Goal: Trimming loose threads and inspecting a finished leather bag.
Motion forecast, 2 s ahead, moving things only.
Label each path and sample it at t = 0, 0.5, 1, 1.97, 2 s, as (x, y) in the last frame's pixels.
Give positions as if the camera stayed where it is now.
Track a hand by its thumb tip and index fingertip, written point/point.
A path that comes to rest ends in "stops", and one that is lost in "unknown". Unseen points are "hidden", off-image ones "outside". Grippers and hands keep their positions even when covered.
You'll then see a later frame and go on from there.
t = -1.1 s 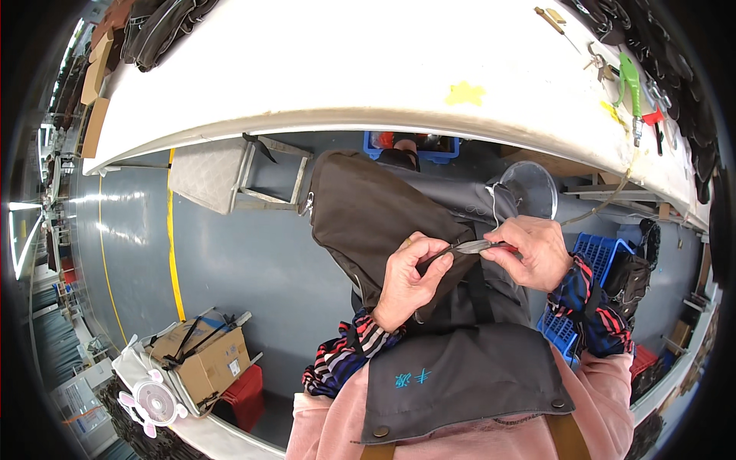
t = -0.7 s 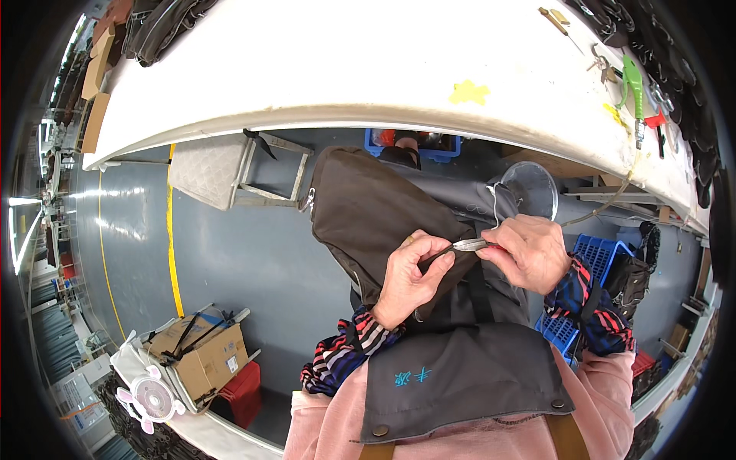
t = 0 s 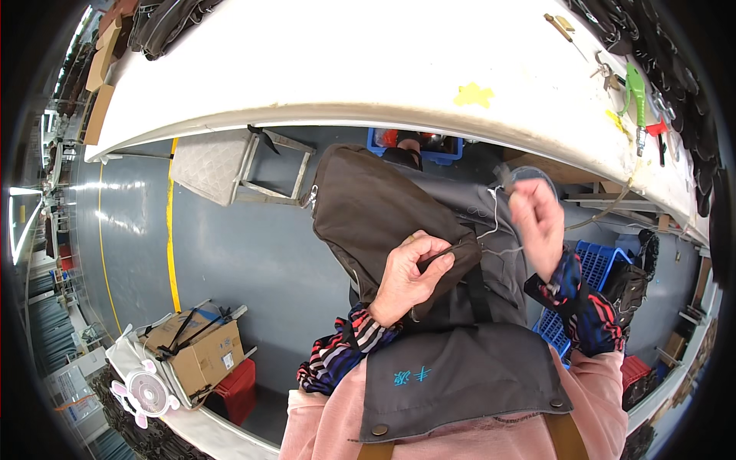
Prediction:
dark brown zippered bag: (388, 219) (388, 222) (348, 208) (377, 255) (376, 255)
red-handled thread snips: (508, 185) (544, 91) (570, 42) stops
left hand: (452, 258)/(450, 249) (405, 232)/(401, 231) (311, 167)/(319, 162) (403, 246)/(417, 225) (400, 247)/(415, 226)
right hand: (507, 208)/(506, 200) (523, 91)/(516, 103) (400, 281)/(393, 239) (439, 123)/(425, 133) (437, 123)/(425, 134)

